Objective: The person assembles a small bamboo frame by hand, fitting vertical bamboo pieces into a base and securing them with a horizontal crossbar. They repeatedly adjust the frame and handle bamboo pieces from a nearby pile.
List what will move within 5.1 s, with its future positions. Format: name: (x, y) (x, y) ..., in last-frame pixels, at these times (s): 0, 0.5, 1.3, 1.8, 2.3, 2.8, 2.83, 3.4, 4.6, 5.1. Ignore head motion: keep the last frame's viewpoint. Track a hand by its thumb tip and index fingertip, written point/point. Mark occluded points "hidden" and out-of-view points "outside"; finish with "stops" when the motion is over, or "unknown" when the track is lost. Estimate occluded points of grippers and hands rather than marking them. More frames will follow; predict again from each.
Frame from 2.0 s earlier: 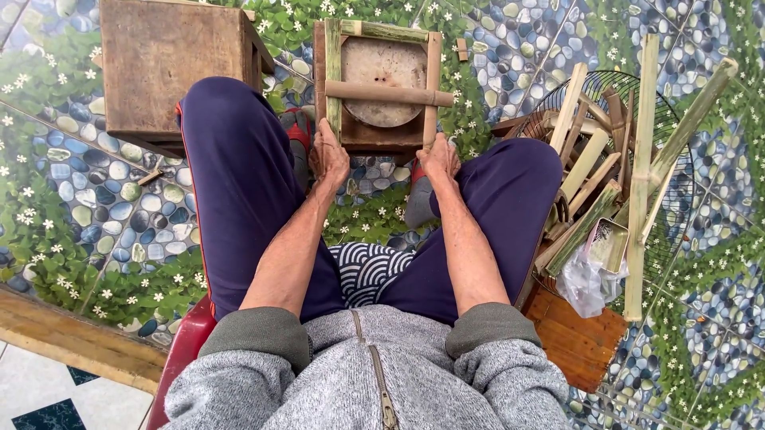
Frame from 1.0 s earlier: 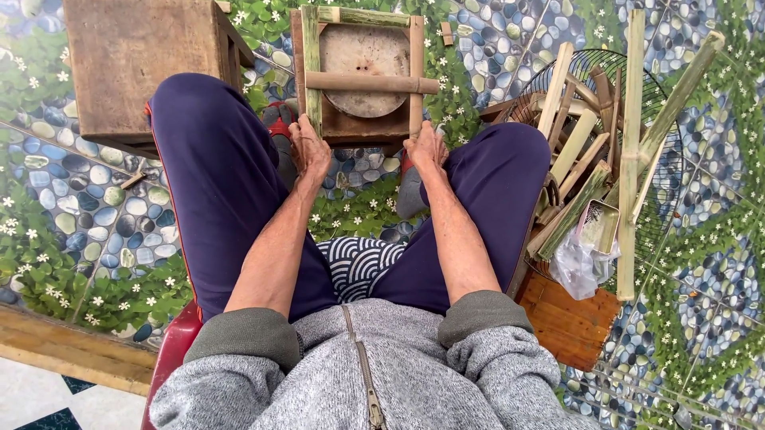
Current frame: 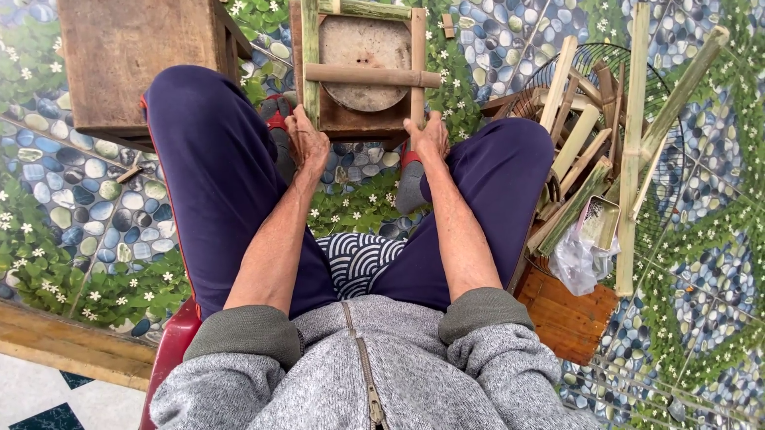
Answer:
U-shaped bamboo frame: (311, 50) (310, 50) (400, 8) stops
left hand: (317, 134)/(302, 104) (308, 116)/(292, 74) (306, 110)/(297, 73) (307, 109)/(300, 74) (362, 30)/(381, 3) (430, 19)/(429, 28) (429, 18)/(428, 30) (416, 27)/(417, 32) outside outside
right hand: (407, 120)/(427, 114) (434, 90)/(444, 78) (431, 94)/(437, 82) (429, 94)/(445, 78) (447, 61)/(442, 49) (390, 67)/(396, 58) (389, 67)/(395, 56) (381, 63)/(383, 48) (431, 22)/(423, 20) (383, 109)/(389, 98)

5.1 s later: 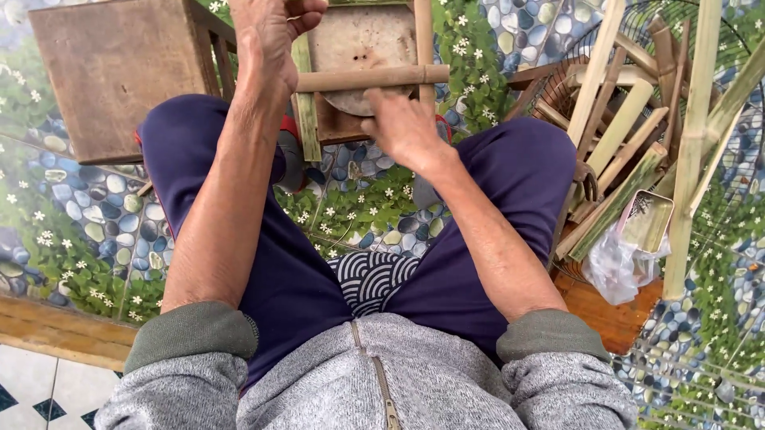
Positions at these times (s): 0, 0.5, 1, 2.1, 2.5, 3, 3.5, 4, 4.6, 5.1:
brown bamboo crossbar: (372, 78) (372, 78) (372, 78) (370, 77) (370, 70) (364, 73) (418, 104) (391, 112) (381, 73) (369, 80)
left hand: outside outside outside (300, 112)/(293, 108) (295, 104)/(292, 101) (300, 125)/(301, 128) (300, 122)/(301, 117) (298, 111)/(299, 113) (304, 90)/(297, 91) (309, 73)/(292, 71)
right hand: (364, 126)/(371, 111) (345, 161)/(354, 146) (345, 165)/(352, 148) (446, 68)/(445, 75) (444, 84)/(448, 89) (439, 60)/(438, 69) (508, 80)/(492, 82) (466, 121)/(453, 120) (451, 59)/(455, 60) (423, 101)/(445, 84)

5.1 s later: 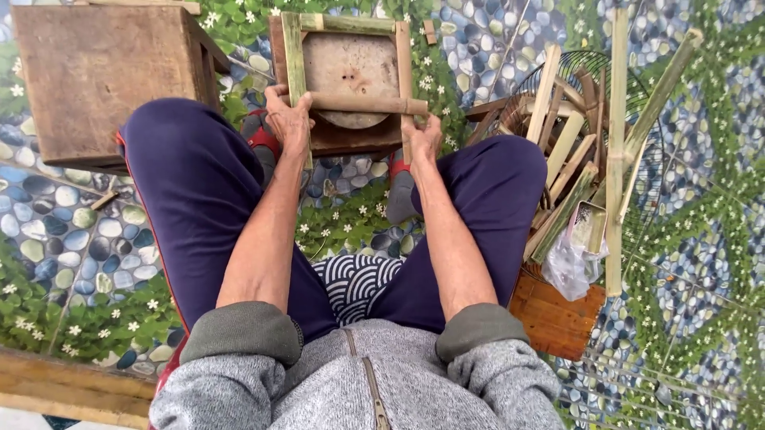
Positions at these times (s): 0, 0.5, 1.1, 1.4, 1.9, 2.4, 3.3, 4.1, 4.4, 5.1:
U-shaped bamboo frame: (295, 72) (295, 77) (299, 83) (304, 84) (306, 82) (306, 79) (292, 68) stops
brown bamboo crossbar: (359, 104) (361, 100) (354, 106) (352, 108) (349, 106) (346, 106) (344, 98) (350, 95) stops
left hand: (307, 93)/(289, 90) (366, 111)/(369, 84) (352, 107)/(363, 101) (348, 114)/(362, 99) (347, 111)/(357, 98) (347, 109)/(358, 96) (306, 98)/(275, 81) (309, 105)/(286, 95) (307, 105)/(289, 94) (306, 102)/(274, 87)
right hand: (404, 126)/(423, 113) (396, 140)/(409, 134) (405, 141)/(412, 134) (411, 138)/(421, 122) (417, 133)/(429, 117) (422, 127)/(432, 112) (411, 115)/(431, 100) (402, 107)/(422, 83) (401, 108)/(422, 84) (403, 103)/(431, 81)

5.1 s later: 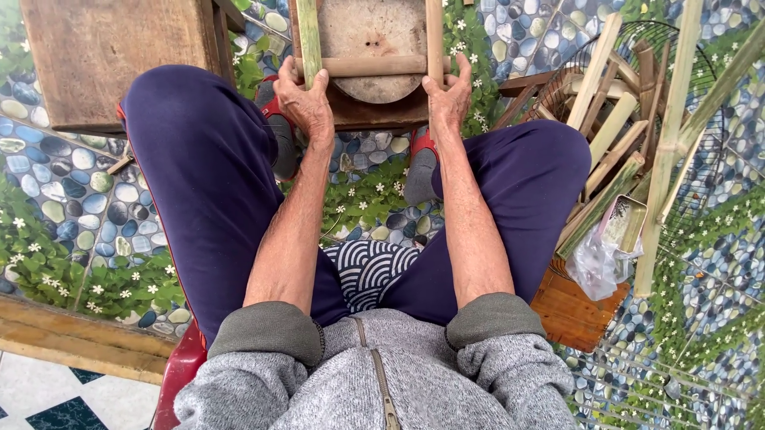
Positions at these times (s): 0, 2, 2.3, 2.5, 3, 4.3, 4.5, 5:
U-shaped bamboo frame: (310, 37) (317, 34) (317, 34) (317, 34) (317, 34) (303, 41) (304, 35) outside
brown bamboo crossbar: (372, 66) (378, 54) (378, 54) (378, 54) (378, 54) (366, 67) (369, 61) outside
right hand: (429, 78)/(462, 53) outside outside outside outside (435, 57)/(444, 49) (441, 52)/(445, 46) outside

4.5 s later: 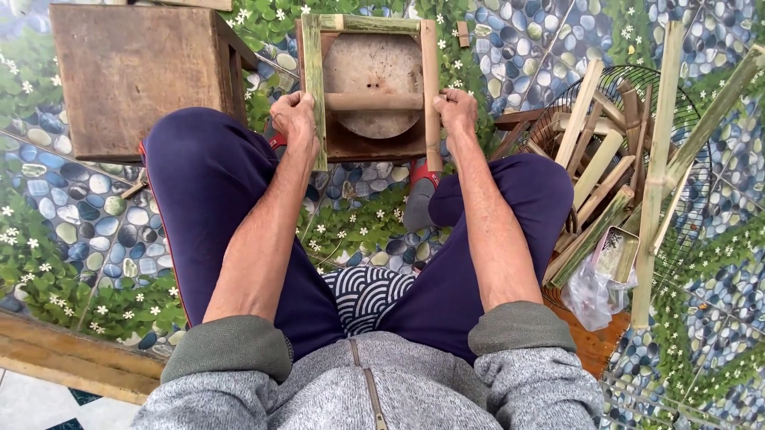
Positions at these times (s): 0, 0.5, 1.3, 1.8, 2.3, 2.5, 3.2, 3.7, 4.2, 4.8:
U-shaped bamboo frame: (313, 79) outside outside outside outside outside outside outside outside outside
brown bamboo crossbar: (372, 102) (412, 22) outside outside outside outside (412, 2) outside (410, 4) (411, 6)
left hand: (310, 95)/(305, 93) (324, 2)/(316, 2) outside outside outside outside outside outside outside outside
right hand: (438, 95)/(442, 89) (501, 28)/(513, 15) (504, 10)/outside (503, 9)/outside (505, 5)/outside (508, 9)/outside (497, 19)/(510, 7) stops

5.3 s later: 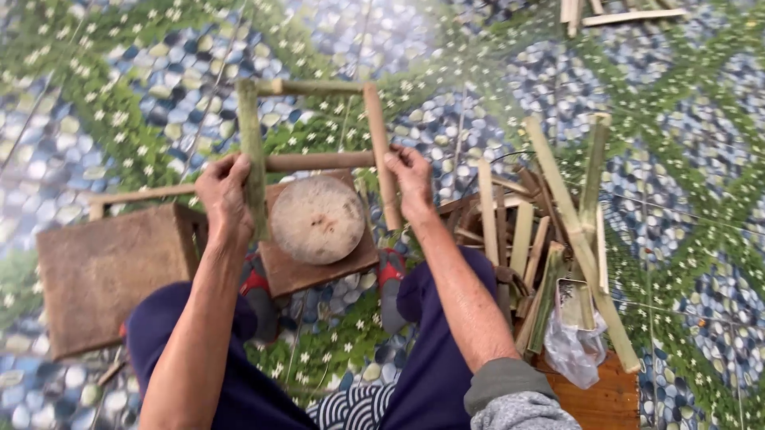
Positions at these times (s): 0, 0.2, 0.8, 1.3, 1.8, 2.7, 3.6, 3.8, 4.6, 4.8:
U-shaped bamboo frame: (251, 141) (250, 142) (248, 141) (245, 142) (244, 144) (253, 227) (262, 227) stops
brown bamboo crossbar: (318, 161) (318, 159) (315, 158) (313, 158) (311, 159) (309, 232) stops
left hand: (248, 157)/(238, 156) (246, 149)/(236, 148) (240, 152)/(236, 151) (238, 153)/(232, 151) (236, 154)/(230, 151) (248, 244)/(244, 241) (194, 211)/(201, 214) (257, 205)/(252, 205) (331, 261)/(326, 239) (333, 263)/(327, 240)
right hand: (385, 155)/(391, 146) (381, 151)/(389, 140) (382, 154)/(388, 142) (380, 153)/(386, 142) (380, 154)/(384, 145) (358, 221)/(360, 214) (360, 219)/(366, 211) (362, 220)/(368, 207) (363, 225)/(367, 216) (367, 222)/(372, 214)

